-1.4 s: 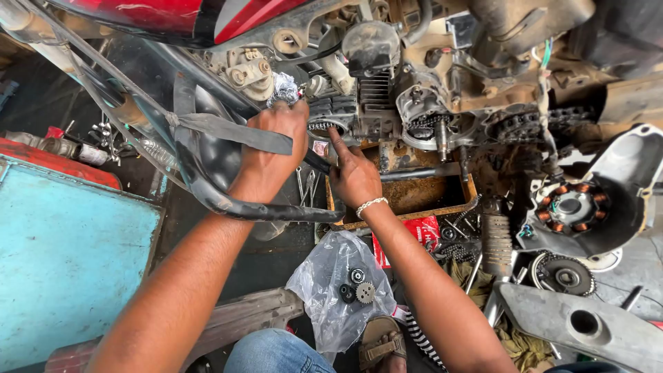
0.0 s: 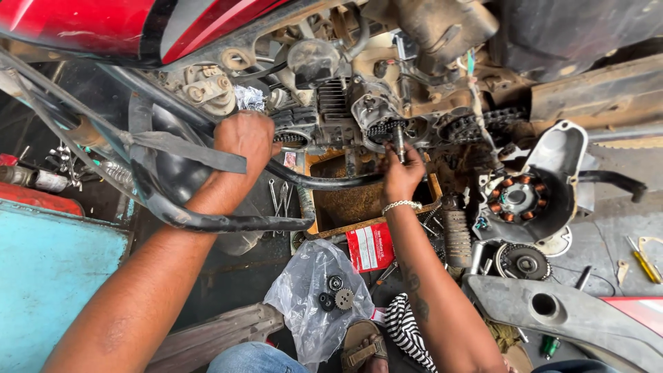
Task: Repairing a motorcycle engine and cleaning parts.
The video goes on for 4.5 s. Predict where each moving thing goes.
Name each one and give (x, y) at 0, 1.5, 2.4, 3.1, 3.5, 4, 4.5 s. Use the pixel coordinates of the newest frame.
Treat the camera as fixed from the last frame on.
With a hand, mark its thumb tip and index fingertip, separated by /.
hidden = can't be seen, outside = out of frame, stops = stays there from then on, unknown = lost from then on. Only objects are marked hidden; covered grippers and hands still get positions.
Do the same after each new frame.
left hand: (278, 148)/(254, 136) (254, 138)/(252, 141) (248, 146)/(250, 146) (253, 155)/(254, 160) (255, 158)/(256, 160) (260, 160)/(261, 163) (256, 162)/(261, 153)
right hand: (387, 145)/(393, 140) (425, 132)/(403, 134) (416, 125)/(379, 132) (411, 128)/(383, 134) (391, 136)/(399, 126) (369, 149)/(375, 124) (310, 177)/(308, 157)

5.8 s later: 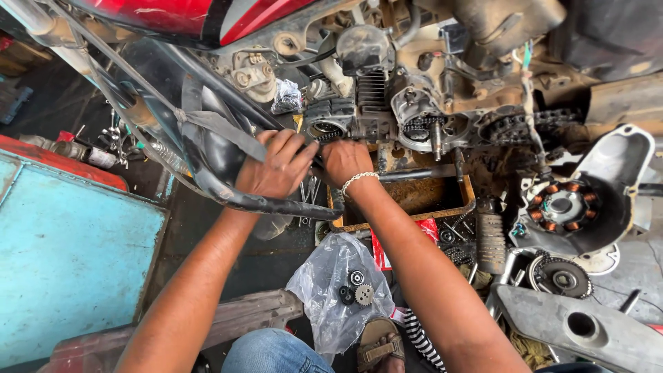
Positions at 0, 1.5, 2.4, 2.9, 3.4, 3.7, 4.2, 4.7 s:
left hand: (309, 168)/(313, 147) (296, 154)/(285, 141) (325, 128)/(327, 93) (321, 104)/(318, 107) (326, 122)/(320, 129) (318, 134)/(315, 122) (315, 163)/(323, 137) (338, 274)/(352, 261)
right hand: (313, 171)/(330, 159) (329, 181)/(322, 141) (407, 238)/(412, 215) (431, 265)/(435, 234) (432, 251)/(444, 218) (426, 246)/(435, 216) (408, 288)/(413, 278) (437, 332)/(440, 335)

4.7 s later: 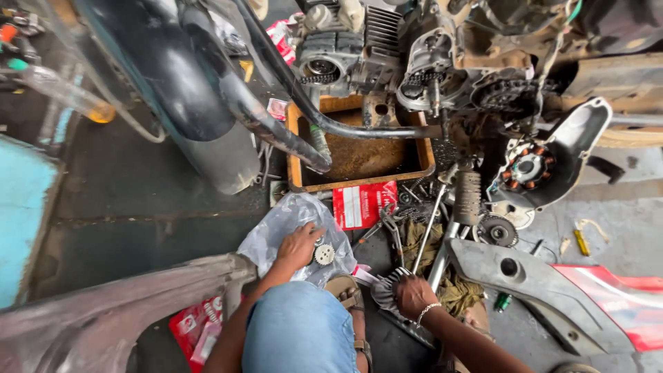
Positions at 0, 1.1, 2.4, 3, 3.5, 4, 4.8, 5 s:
black roller wheel with metal centre: hidden outside (434, 198) hidden hidden hidden hidden hidden
red parts packet: (364, 204) (364, 204) (364, 204) (364, 204) (364, 204) (367, 191) (267, 201) (280, 185)
black and white striped cloth: (390, 291) (399, 301) stops
left hand: (307, 244)/(322, 230) (172, 359)/(117, 339) (420, 218)/(416, 187) (400, 229)/(393, 190) (403, 243)/(402, 202) (393, 235)/(386, 189) (390, 222)/(378, 179) (387, 218)/(373, 176)
right hand: (402, 295)/(405, 298) (344, 280)/(351, 265) (440, 192)/(425, 174) (377, 242)/(372, 255) (404, 246)/(403, 246) (387, 181)/(394, 178) (330, 230)/(333, 219) (372, 228)/(357, 184)

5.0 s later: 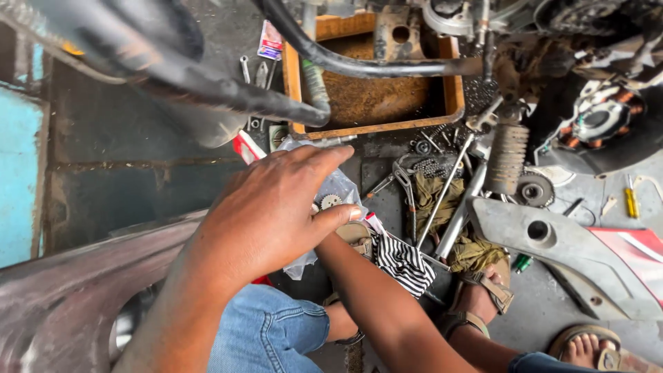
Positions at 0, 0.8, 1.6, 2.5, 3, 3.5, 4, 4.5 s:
red parts packet: (249, 149) (251, 132) stops
grey and red side panel: (588, 255) (592, 252) outside stops
olive green rag: (452, 218) (452, 218) (452, 218) (514, 250) (544, 249) (568, 248) (588, 247) (581, 223)
left hand: (352, 215)/(340, 151) (434, 346)/(455, 260) (449, 330)/(471, 260) (460, 346)/(474, 279) (464, 339)/(491, 275) (463, 329)/(485, 271) (421, 312)/(429, 258) (412, 306)/(415, 251)
right hand: (352, 210)/(333, 152) (474, 228)/(470, 192) (443, 230)/(455, 211) (563, 262)/(545, 251) unknown

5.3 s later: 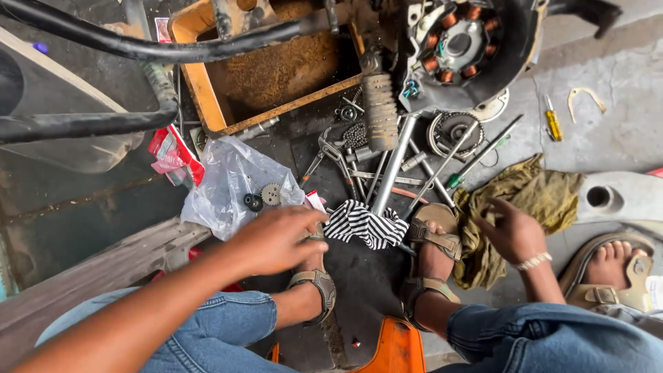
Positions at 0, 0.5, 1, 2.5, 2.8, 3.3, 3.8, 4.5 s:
black and white striped cloth: (366, 225) (366, 225) (366, 225) (392, 217) (397, 220) (405, 224) (396, 225) (396, 225)
thick silver T-shaped socket wrench: (395, 164) (395, 164) (395, 164) (391, 160) (401, 154) (415, 174) (427, 178) (427, 178)
slip-joint pliers: (328, 155) (320, 160) (312, 163) (325, 169) stops
left hand: (321, 251)/(321, 220) (354, 164)/(361, 142) (338, 197)/(334, 168) (378, 211)/(363, 194) (385, 207)/(371, 187) (395, 235)/(376, 202) (347, 126)/(338, 123) (273, 96)/(276, 98)
right hand: (474, 225)/(486, 199) (422, 220)/(400, 198) (420, 219)/(416, 212) (423, 220)/(421, 206) (424, 222)/(422, 205) (425, 225)/(422, 211) (426, 228)/(424, 212) (435, 227)/(431, 213)

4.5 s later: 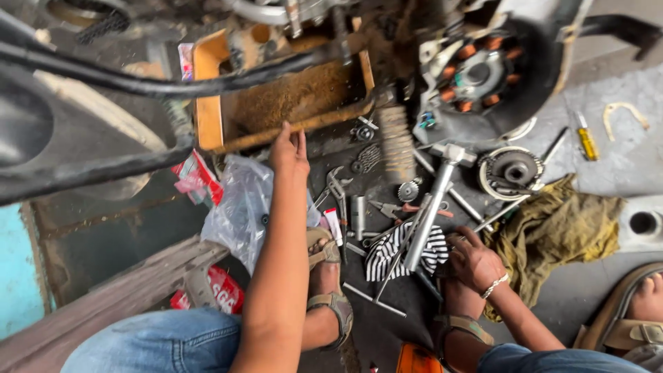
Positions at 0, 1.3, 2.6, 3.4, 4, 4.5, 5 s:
orange rectangular tray: (283, 91) (305, 73) stops
large dark toothed gear: (514, 170) (514, 170) (552, 181) (625, 192) (568, 247) (565, 250) (563, 253)
thick silver T-shaped socket wrench: (434, 205) (434, 205) (434, 205) (466, 196) (465, 193) (463, 196) (461, 196)
left hand: (283, 122)/(287, 123) (330, 151)/(327, 145) (402, 199)/(398, 191) (460, 242)/(457, 237) (458, 238)/(459, 234) (455, 240)/(455, 236) (453, 239)/(452, 236)
right hand: (452, 255)/(448, 240) (463, 261)/(459, 246) (526, 199)/(550, 176) (596, 203)/(620, 193) (552, 262)/(574, 250) (536, 203)/(543, 187) (536, 216)/(538, 206)

